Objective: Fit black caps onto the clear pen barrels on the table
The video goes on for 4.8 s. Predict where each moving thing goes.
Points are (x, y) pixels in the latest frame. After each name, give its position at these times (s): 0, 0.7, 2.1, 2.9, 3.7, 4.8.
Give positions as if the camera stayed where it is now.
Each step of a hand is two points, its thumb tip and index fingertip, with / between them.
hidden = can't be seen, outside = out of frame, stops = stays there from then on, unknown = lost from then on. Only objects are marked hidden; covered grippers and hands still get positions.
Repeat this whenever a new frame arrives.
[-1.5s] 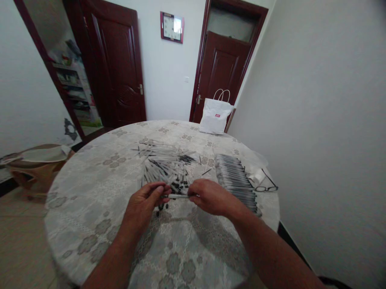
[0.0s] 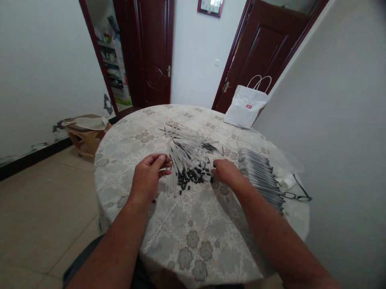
clear pen barrel: hidden hidden (188, 171) (171, 164) stops
thin black ink refill: (230, 163) (230, 163) (230, 163) hidden hidden (201, 161)
left hand: (166, 156)/(166, 157) (170, 160)/(170, 161) (188, 169)/(188, 169) (168, 158)/(168, 162) (174, 161)/(172, 164) (174, 159)/(172, 164)
right hand: (215, 170)/(216, 169) (211, 169)/(212, 168) (193, 178)/(194, 179) (224, 170)/(222, 170) (221, 171)/(220, 171) (217, 159)/(219, 157)

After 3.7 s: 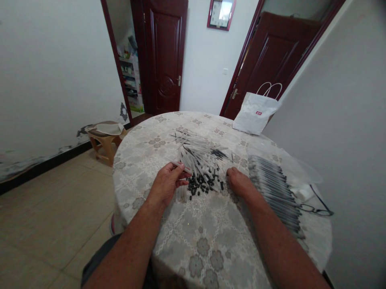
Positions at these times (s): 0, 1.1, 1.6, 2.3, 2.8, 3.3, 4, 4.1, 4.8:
clear pen barrel: (182, 168) (185, 168) (176, 166) (191, 176) (178, 167) (180, 164) (181, 166) (181, 165) (177, 164)
thin black ink refill: hidden (211, 167) (200, 167) (201, 181) hidden hidden hidden hidden hidden
left hand: (186, 165)/(184, 168) (186, 164)/(184, 168) (181, 163)/(180, 166) (197, 173)/(194, 176) (183, 166)/(183, 167) (185, 163)/(184, 166) stops
right hand: (231, 177)/(229, 177) (227, 165)/(229, 163) (220, 170)/(217, 167) (202, 182)/(205, 184) (214, 172)/(213, 173) (227, 174)/(224, 174) (221, 186)/(218, 184) (218, 188)/(215, 185) (213, 191)/(209, 188)

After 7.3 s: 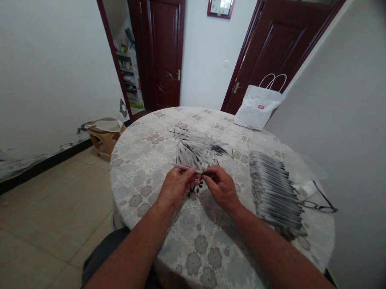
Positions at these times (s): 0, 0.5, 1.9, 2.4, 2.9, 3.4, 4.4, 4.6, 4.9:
clear pen barrel: (188, 169) (189, 168) (189, 170) (189, 170) (189, 170) (190, 170) (203, 159) (206, 158) (214, 152)
left hand: (196, 169)/(193, 169) (197, 169)/(193, 169) (199, 171)/(195, 171) (199, 171)/(194, 170) (199, 171)/(194, 170) (199, 171)/(195, 172) (168, 172)/(171, 169) (174, 173)/(178, 170) (193, 180)/(195, 176)
right hand: (205, 177)/(204, 175) (206, 178)/(206, 174) (207, 178)/(206, 179) (207, 179)/(206, 178) (207, 178)/(206, 180) (204, 179)/(202, 178) (216, 167)/(213, 166) (218, 165)/(216, 164) (224, 160)/(222, 159)

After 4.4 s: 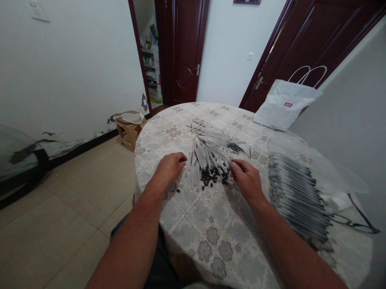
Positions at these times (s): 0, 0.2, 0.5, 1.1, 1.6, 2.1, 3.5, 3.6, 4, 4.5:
clear pen barrel: (220, 154) (222, 154) (231, 148) (241, 161) (238, 160) (223, 166) stops
clear pen lid: hidden hidden hidden hidden (221, 157) (206, 157) (206, 159) (205, 159) (209, 161) (209, 157)
left hand: (184, 163)/(187, 161) (190, 165)/(193, 163) (208, 174)/(210, 170) (230, 180)/(230, 182) (221, 161)/(221, 158) (205, 155)/(202, 156) (208, 158)/(207, 158) (209, 159)/(208, 159) (211, 157)/(210, 158) (210, 156)/(209, 155)
right hand: (232, 163)/(229, 162) (234, 162)/(232, 161) (242, 157)/(240, 156) (254, 169)/(249, 166) (255, 170)/(250, 167) (241, 177)/(239, 173) (236, 180)/(234, 179) (235, 178)/(234, 179) stops

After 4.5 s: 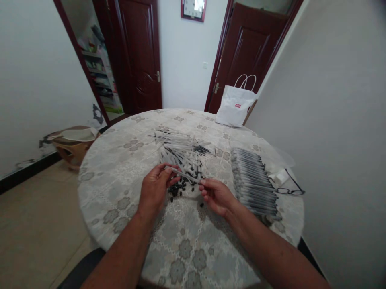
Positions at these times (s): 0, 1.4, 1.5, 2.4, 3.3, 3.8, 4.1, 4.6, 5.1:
clear pen barrel: (187, 176) (183, 178) (183, 177) (240, 153) hidden hidden hidden hidden hidden
left hand: (171, 168)/(171, 167) (170, 167)/(169, 165) (169, 167)/(169, 165) (180, 174)/(179, 172) (181, 177)/(181, 177) (185, 184)/(188, 182) (183, 183)/(186, 180) (198, 202)/(201, 197) (162, 179)/(163, 176)

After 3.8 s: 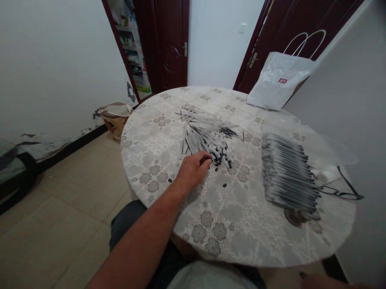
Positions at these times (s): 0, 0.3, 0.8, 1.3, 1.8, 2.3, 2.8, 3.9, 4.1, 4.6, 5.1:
clear pen barrel: hidden hidden hidden hidden hidden (190, 148) (187, 145) (166, 132) (168, 133) (169, 137) (177, 143)
thin black ink refill: hidden hidden hidden hidden (230, 144) (228, 152) (223, 153) (213, 159) (214, 159) (213, 157) (211, 156)
left hand: (211, 160)/(214, 159) (208, 159)/(211, 157) (222, 179)/(226, 175) (188, 152)/(189, 150) (180, 157)/(179, 154) (177, 157)/(177, 159) (184, 151)/(184, 151) (170, 133)/(168, 135) (173, 134)/(170, 137) (170, 132)/(168, 136) (179, 139)/(177, 142)

